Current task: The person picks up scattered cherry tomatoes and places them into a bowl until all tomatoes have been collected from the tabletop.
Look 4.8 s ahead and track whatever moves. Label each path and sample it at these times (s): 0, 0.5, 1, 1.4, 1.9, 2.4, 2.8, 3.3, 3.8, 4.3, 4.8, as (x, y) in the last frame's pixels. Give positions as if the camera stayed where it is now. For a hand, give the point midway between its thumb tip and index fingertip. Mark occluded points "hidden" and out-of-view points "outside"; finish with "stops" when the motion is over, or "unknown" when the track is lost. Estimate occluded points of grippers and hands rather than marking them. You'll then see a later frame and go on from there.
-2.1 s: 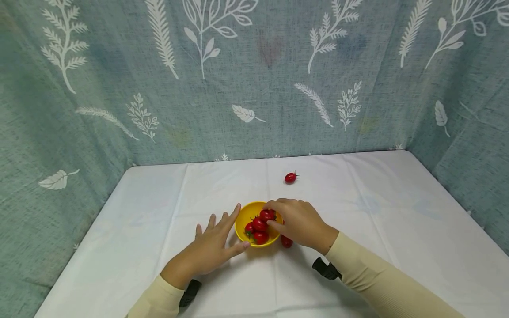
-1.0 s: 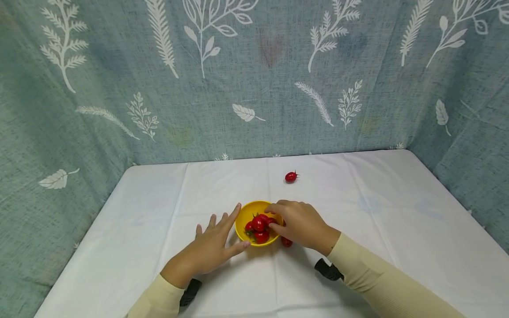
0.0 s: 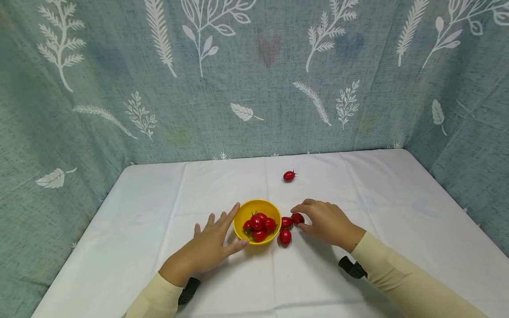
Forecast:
red cherry tomato: (297, 218) (298, 219) (301, 218) (302, 220) (298, 216) (289, 211) (279, 210) (271, 212) stops
right hand: (286, 220) (285, 221) (288, 220) (287, 221) (284, 218) (275, 213) (265, 213) (257, 214) (255, 217) (259, 216) (275, 218)

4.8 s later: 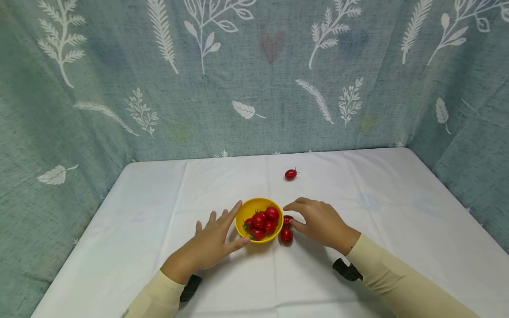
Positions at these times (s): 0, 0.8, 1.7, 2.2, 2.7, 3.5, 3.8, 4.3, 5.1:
red cherry tomato: (288, 221) (288, 219) (291, 216) (293, 213) (287, 210) (275, 215) (274, 216) (274, 217) (275, 220)
right hand: (277, 216) (276, 222) (281, 220) (282, 216) (277, 212) (263, 217) (262, 218) (265, 218) (275, 232)

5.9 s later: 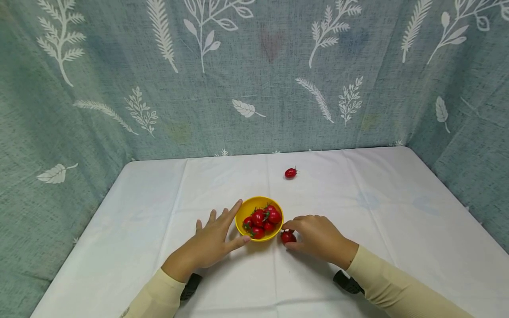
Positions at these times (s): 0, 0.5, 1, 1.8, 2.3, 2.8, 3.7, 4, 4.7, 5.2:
red cherry tomato: (288, 238) (293, 232) (296, 211) (272, 205) (269, 209) stops
right hand: (275, 239) (280, 231) (283, 211) (258, 204) (256, 209) (259, 206) (277, 181) (276, 178) (280, 178) (281, 181)

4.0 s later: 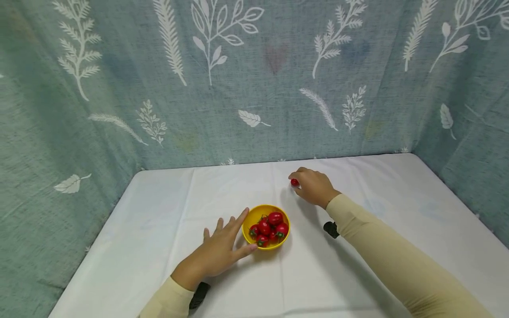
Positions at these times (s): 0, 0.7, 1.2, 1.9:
red cherry tomato: (295, 182) (297, 184) (298, 186) (288, 204)
right hand: (282, 185) (285, 185) (286, 188) (276, 206)

